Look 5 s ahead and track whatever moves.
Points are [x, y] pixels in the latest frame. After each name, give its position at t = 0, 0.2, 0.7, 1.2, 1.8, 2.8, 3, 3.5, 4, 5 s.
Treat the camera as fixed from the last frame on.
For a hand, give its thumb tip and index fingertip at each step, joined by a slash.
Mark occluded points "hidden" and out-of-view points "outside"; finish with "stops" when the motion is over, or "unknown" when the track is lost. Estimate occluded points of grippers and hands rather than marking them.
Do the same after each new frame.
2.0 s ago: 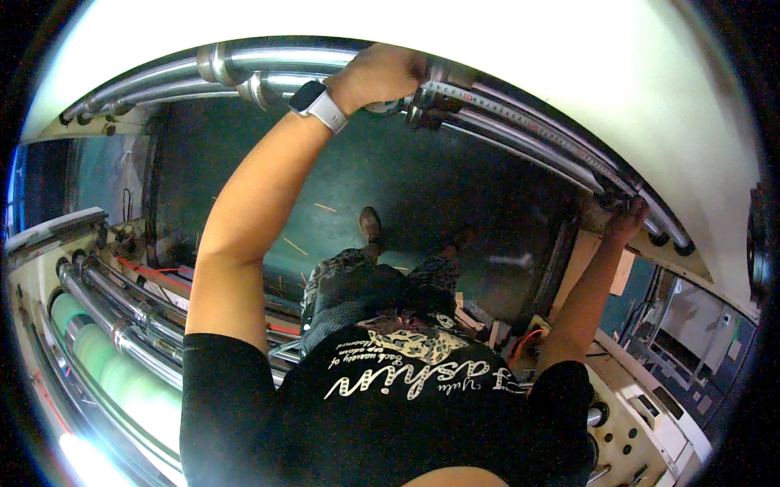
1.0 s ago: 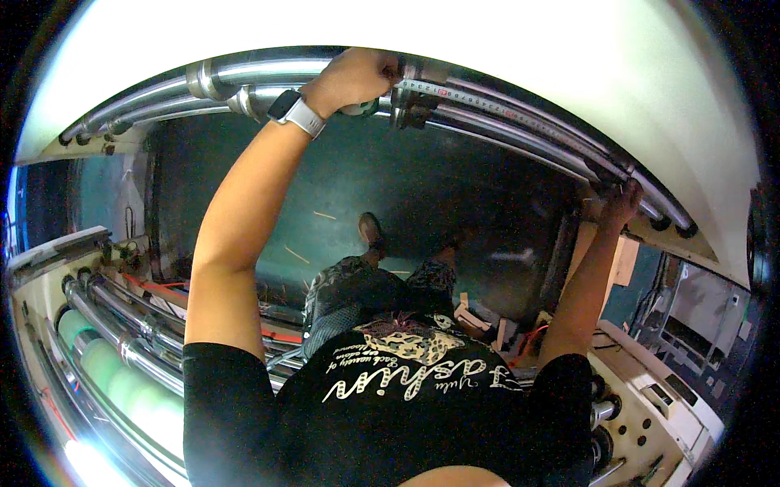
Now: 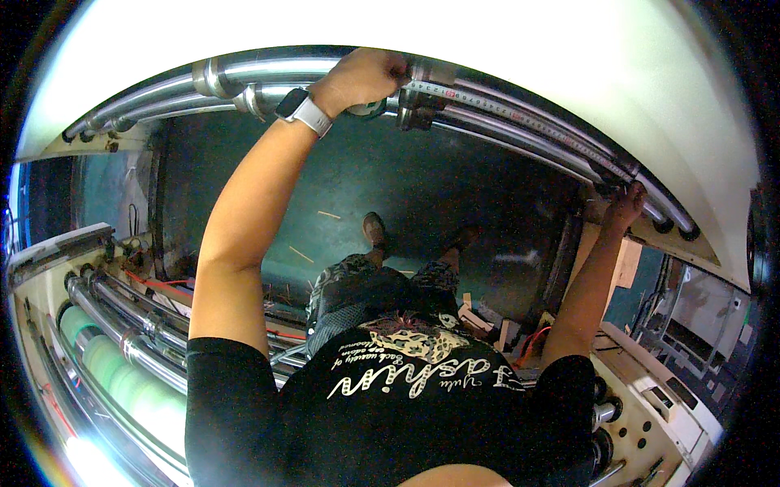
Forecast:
green tape measure: [367, 107] [364, 108] [366, 104] [368, 99] [338, 135] [284, 225] [282, 232] [296, 240] [287, 246] [271, 231]
metal hex key: hidden hidden hidden hidden hidden [615, 184] [617, 177] [619, 174] [620, 175] [593, 176]
left hand: [403, 81]/[402, 75] [402, 80]/[400, 76] [398, 77]/[402, 74] [388, 80]/[393, 72] [362, 112]/[354, 112] [302, 201]/[303, 203] [302, 208]/[300, 210] [312, 218]/[313, 220] [304, 226]/[300, 224] [291, 217]/[289, 219]
right hand: [633, 184]/[635, 182] [620, 179]/[627, 177] [624, 182]/[626, 179] [633, 180]/[632, 176] [611, 194]/[602, 191] [608, 190]/[612, 186] [610, 187]/[613, 183] [624, 185]/[626, 179] [627, 173]/[627, 167] [591, 178]/[585, 177]

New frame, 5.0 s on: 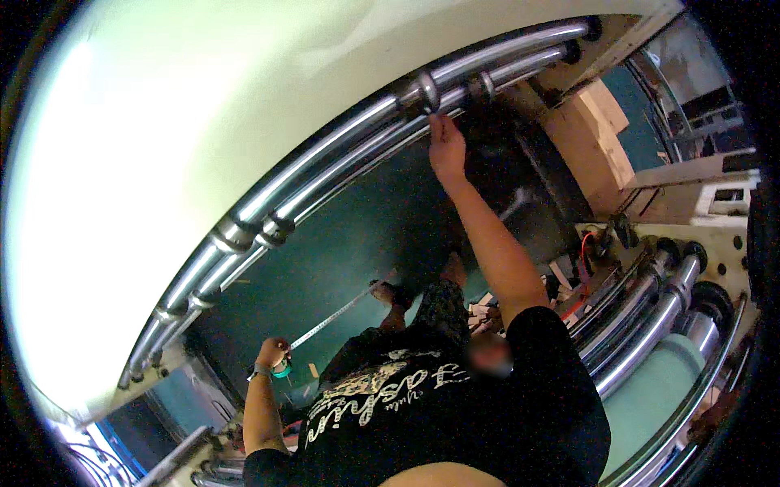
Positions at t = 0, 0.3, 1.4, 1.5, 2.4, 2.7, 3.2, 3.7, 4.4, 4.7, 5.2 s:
green tape measure: [282, 365] [281, 349] [288, 349] [298, 345] [311, 343] [309, 351] [317, 349] [314, 343] [298, 342] [281, 322] [270, 274]
metal hex key: [435, 114] [486, 107] [480, 108] [479, 105] [468, 114] [427, 132] [425, 135] [417, 136] [424, 133] [452, 126] [460, 112]
steel shaft collar: [481, 86] [477, 90] [470, 99] [469, 97] [445, 115] [409, 140] [409, 130] [403, 131] [408, 130] [415, 132] [415, 132]
left hand: [287, 347]/[288, 349] [287, 327]/[286, 332] [296, 333]/[295, 334] [307, 331]/[307, 333] [317, 328]/[318, 329] [309, 325]/[312, 326] [314, 326]/[314, 327] [313, 317]/[310, 320] [294, 322]/[294, 323] [278, 305]/[278, 306] [266, 256]/[266, 252]
right hand: [433, 120]/[433, 122] [483, 115]/[475, 122] [481, 116]/[485, 120] [484, 117]/[489, 117] [465, 110]/[453, 119] [427, 133]/[418, 139] [423, 132]/[416, 135] [420, 130]/[411, 135] [423, 128]/[416, 138] [443, 129]/[436, 135] [446, 117]/[446, 118]

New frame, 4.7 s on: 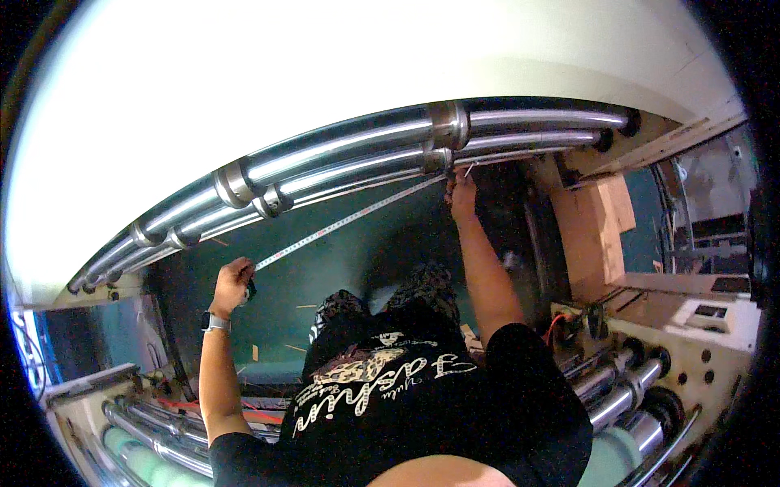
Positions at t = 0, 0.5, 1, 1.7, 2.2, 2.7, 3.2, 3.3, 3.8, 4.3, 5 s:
green tape measure: [247, 287] [254, 241] [265, 236] [263, 223] [238, 234] [235, 234] [235, 234] [237, 233] [255, 228] [266, 224] [260, 227]
metal hex key: [469, 169] [481, 158] [479, 158] [477, 158] [432, 183] [426, 187] [450, 188] [450, 186] [452, 177] hidden hidden
left hand: [250, 271]/[250, 272] [257, 223]/[259, 219] [257, 215]/[259, 211] [257, 206]/[260, 201] [246, 206]/[247, 203] [245, 206]/[245, 203] [244, 208]/[246, 202] [245, 208]/[247, 201] [253, 205]/[255, 201] stops
right hand: [460, 169]/[452, 172] [467, 158]/[466, 160] [476, 152]/[475, 149] [468, 154]/[467, 152] [441, 160]/[433, 168] [440, 159]/[432, 166] [465, 157]/[465, 163] [478, 154]/[476, 154] [444, 157]/[453, 147] [469, 140]/[470, 139] [449, 154]/[448, 151]

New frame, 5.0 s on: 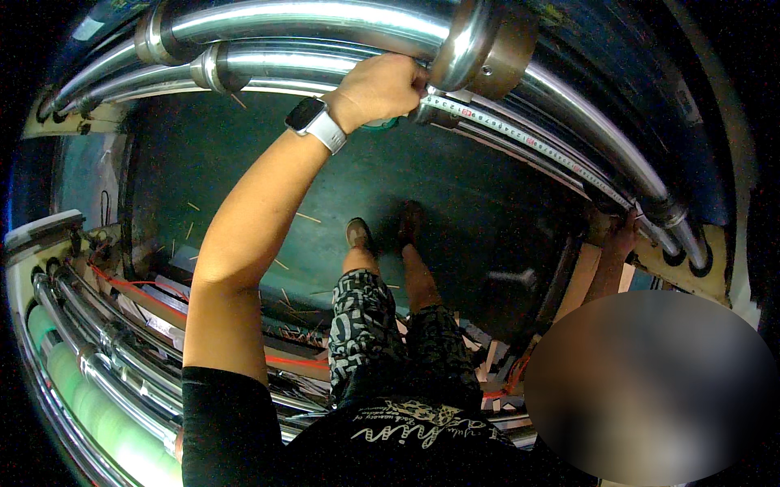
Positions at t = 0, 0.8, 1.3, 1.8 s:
green tape measure: [381, 122] [380, 121] [361, 118] [349, 118]
left hand: [419, 92]/[422, 89] [417, 92]/[420, 88] [407, 87]/[407, 80] [406, 87]/[410, 76]
right hand: [636, 218]/[631, 211] [617, 217]/[633, 209] [621, 217]/[611, 210] [605, 207]/[594, 203]

